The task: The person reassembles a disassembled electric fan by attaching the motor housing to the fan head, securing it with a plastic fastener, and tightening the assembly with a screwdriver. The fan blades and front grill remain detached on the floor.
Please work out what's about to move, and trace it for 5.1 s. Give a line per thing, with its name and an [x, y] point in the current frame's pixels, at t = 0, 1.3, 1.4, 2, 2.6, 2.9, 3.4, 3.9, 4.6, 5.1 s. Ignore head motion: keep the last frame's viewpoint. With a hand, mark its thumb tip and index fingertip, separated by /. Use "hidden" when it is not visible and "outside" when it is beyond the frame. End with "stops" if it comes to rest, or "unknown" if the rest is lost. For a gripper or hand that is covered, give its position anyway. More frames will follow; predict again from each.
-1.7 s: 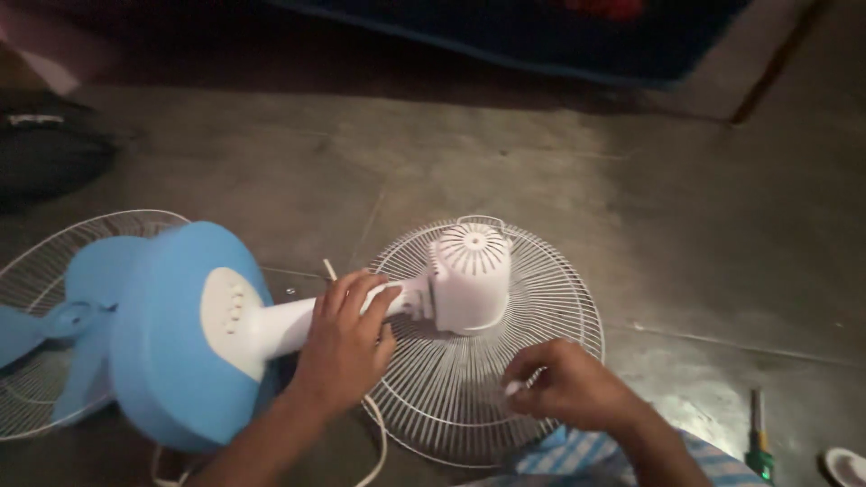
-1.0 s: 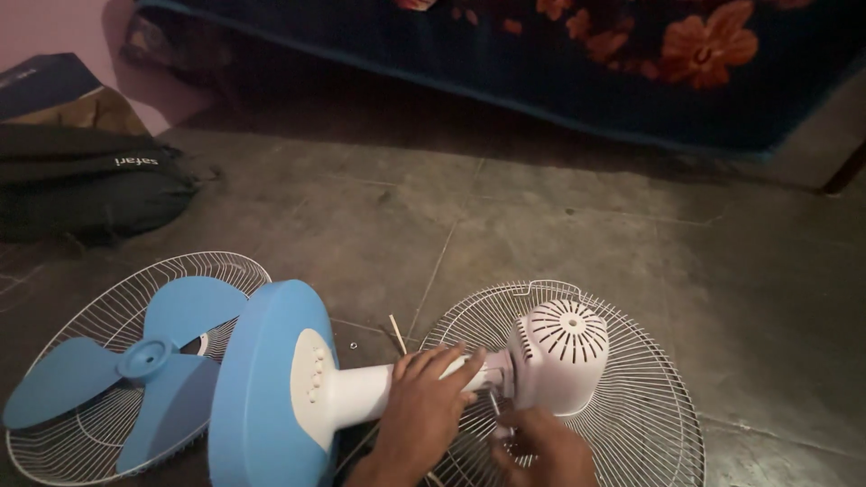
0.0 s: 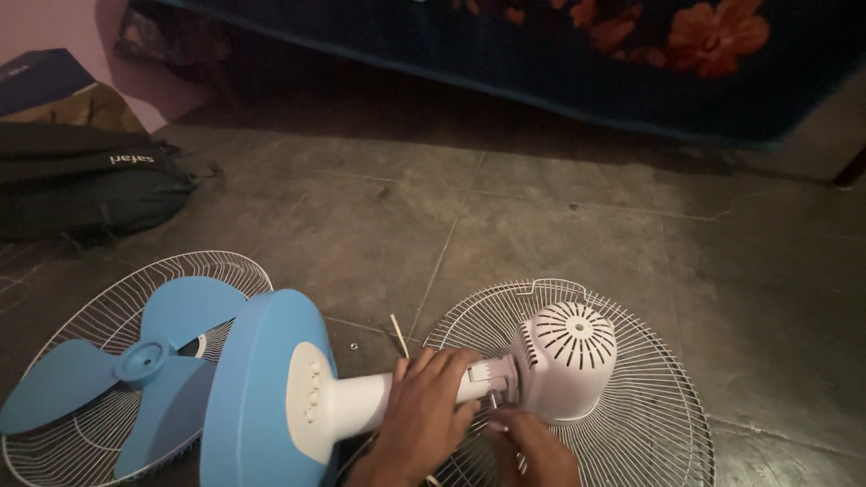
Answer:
bolt with white plastic knob: [494, 414] [476, 417] [480, 418] [485, 419] [485, 416] [488, 415] [492, 417] [495, 419] [494, 415] [489, 414]
left hand: [473, 408]/[474, 356] [360, 320]/[355, 318] [362, 326]/[359, 325] [376, 325]/[370, 325] [463, 353]/[461, 345] [470, 352]/[469, 349] [496, 390]/[477, 366] [502, 392]/[475, 363] [500, 349]/[473, 356] [469, 354]/[469, 363]
right hand: [491, 433]/[496, 412] [470, 435]/[484, 413] [469, 435]/[485, 414] [471, 438]/[487, 414] [473, 436]/[489, 410] [477, 437]/[491, 409] stops

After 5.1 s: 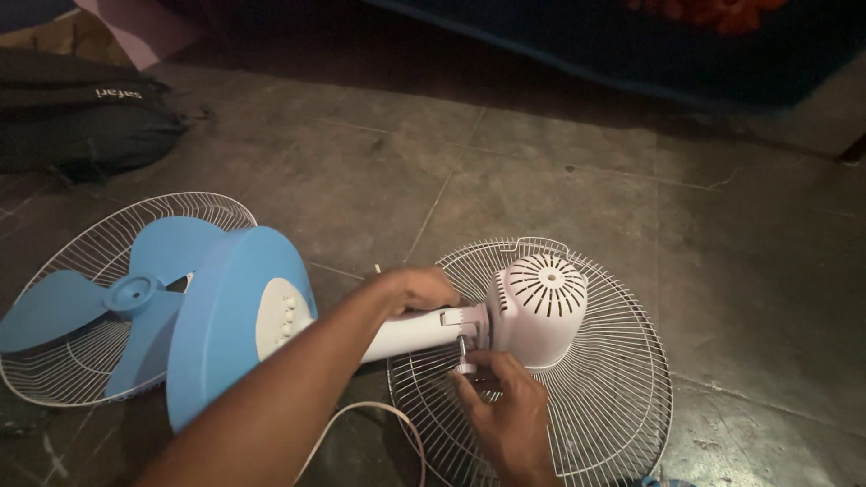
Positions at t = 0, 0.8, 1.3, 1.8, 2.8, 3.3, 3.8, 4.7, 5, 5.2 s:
left hand: [452, 305]/[453, 314] [460, 343]/[461, 314] [470, 333]/[458, 318] [468, 317]/[461, 310] [486, 307]/[449, 314] [491, 303]/[456, 326] [455, 308]/[455, 313] stops
right hand: [455, 379]/[469, 357] [467, 369]/[470, 362] [467, 376]/[474, 356] [464, 371]/[465, 361] [465, 365]/[461, 356] stops

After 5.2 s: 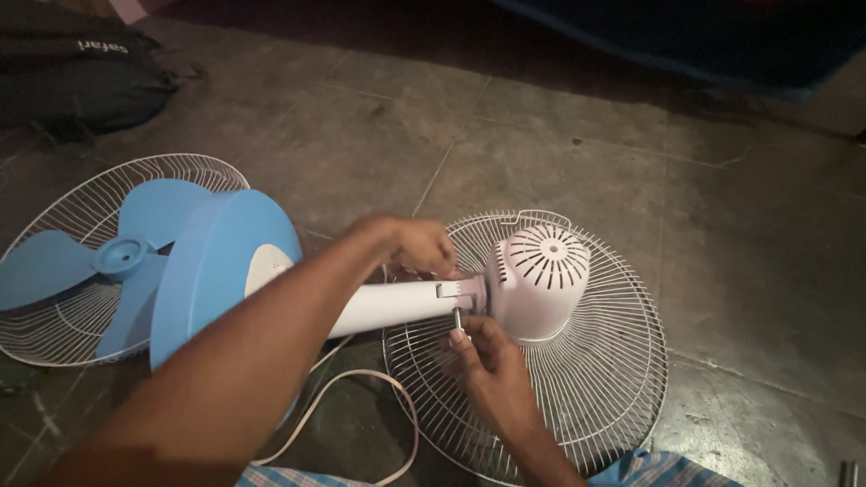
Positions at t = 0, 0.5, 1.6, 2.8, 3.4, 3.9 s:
bolt with white plastic knob: [459, 323] [457, 328] [462, 340] [468, 336] [468, 334] [475, 384]
left hand: [455, 280]/[454, 283] [460, 284]/[441, 293] [457, 314]/[456, 292] [455, 311]/[449, 284] [433, 328]/[445, 295] [437, 309]/[449, 288]
right hand: [456, 334]/[453, 327] [454, 339]/[449, 331] [444, 352]/[468, 327] [459, 343]/[472, 327] [468, 337]/[469, 344] [490, 397]/[488, 387]

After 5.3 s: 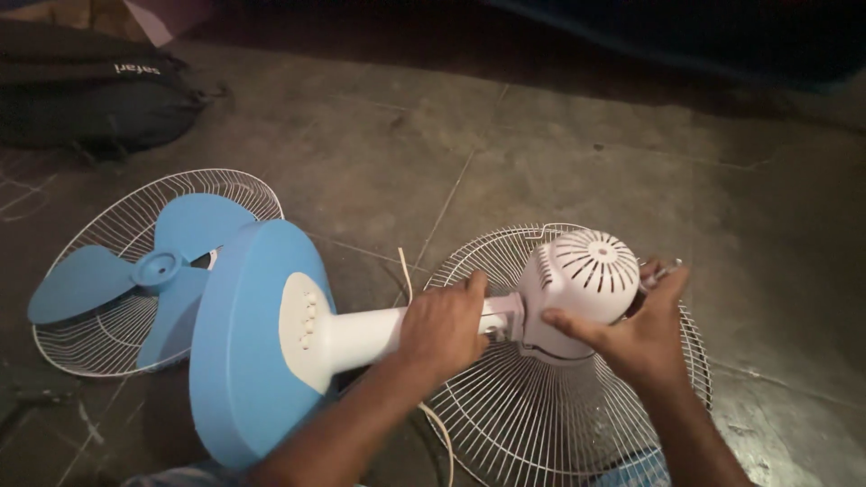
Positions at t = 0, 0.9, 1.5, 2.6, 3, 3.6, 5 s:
bolt with white plastic knob: [659, 275] [705, 313] [502, 362] [495, 354] [491, 360] [507, 351] [497, 354]
left hand: [481, 342]/[475, 297] [477, 348]/[477, 302] [460, 352]/[479, 302] [466, 351]/[477, 315] [466, 352]/[480, 303] [471, 342]/[479, 301] [469, 342]/[475, 307]
right hand: [556, 312]/[638, 270] [659, 326]/[665, 329] [481, 384]/[506, 355] [479, 371]/[500, 345] [511, 348]/[496, 357] [508, 351]/[488, 365] [514, 349]/[488, 373]

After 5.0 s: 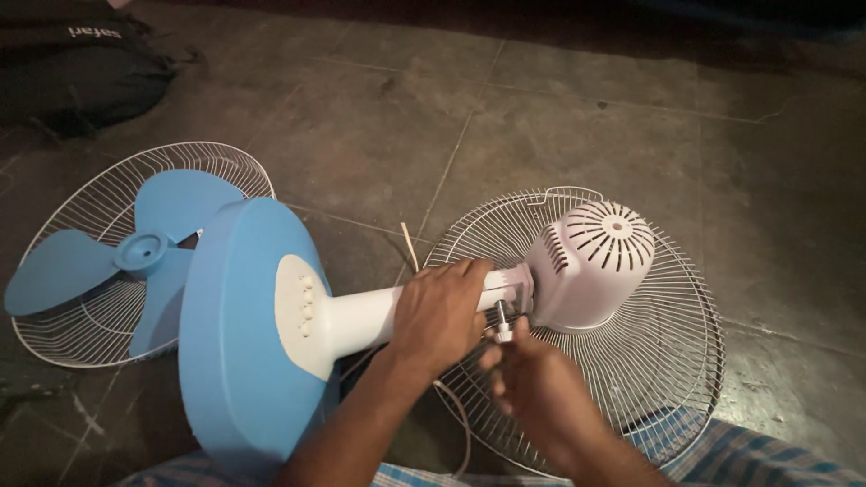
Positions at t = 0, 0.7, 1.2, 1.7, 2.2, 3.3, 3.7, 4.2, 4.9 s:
left hand: [474, 313]/[480, 277] [478, 317]/[485, 267] [479, 316]/[483, 271] [477, 325]/[488, 268] [477, 321]/[487, 267] [490, 273]/[484, 276] [494, 277]/[482, 289] [492, 285]/[484, 290] [487, 281]/[490, 288]
right hand: [521, 319]/[494, 344] [505, 324]/[508, 336] [496, 332]/[520, 318] [514, 324]/[504, 330] [493, 337]/[517, 325] [528, 321]/[499, 342] [493, 340]/[516, 328] [494, 344]/[519, 328] [486, 349]/[510, 339]

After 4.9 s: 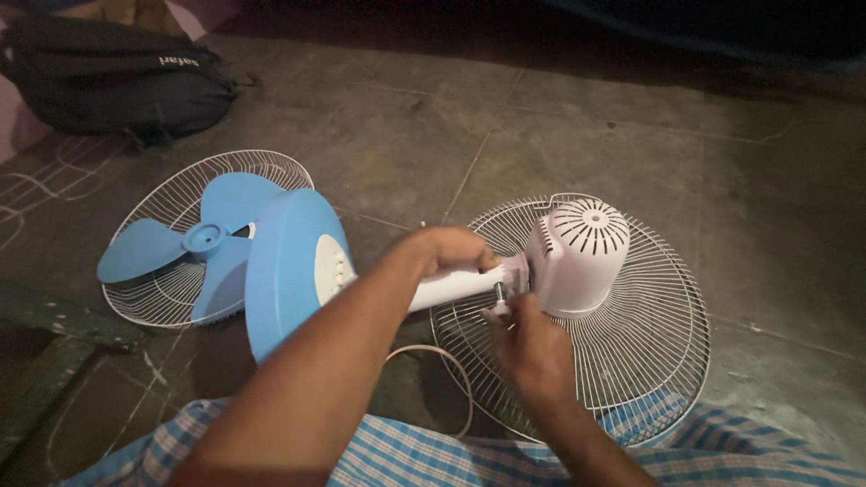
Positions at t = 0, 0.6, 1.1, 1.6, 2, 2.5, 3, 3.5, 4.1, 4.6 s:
left hand: [493, 266]/[496, 272] [500, 265]/[485, 265] [490, 275]/[479, 271] [493, 270]/[480, 269] [490, 278]/[490, 277] stops
right hand: [488, 314]/[509, 309] [489, 312]/[513, 303] [511, 307]/[498, 313] [487, 323]/[514, 309] [501, 321]/[500, 327] [504, 316]/[502, 319] [503, 312]/[510, 312] [494, 310]/[499, 317] [514, 303]/[497, 322] [519, 303]/[482, 319]

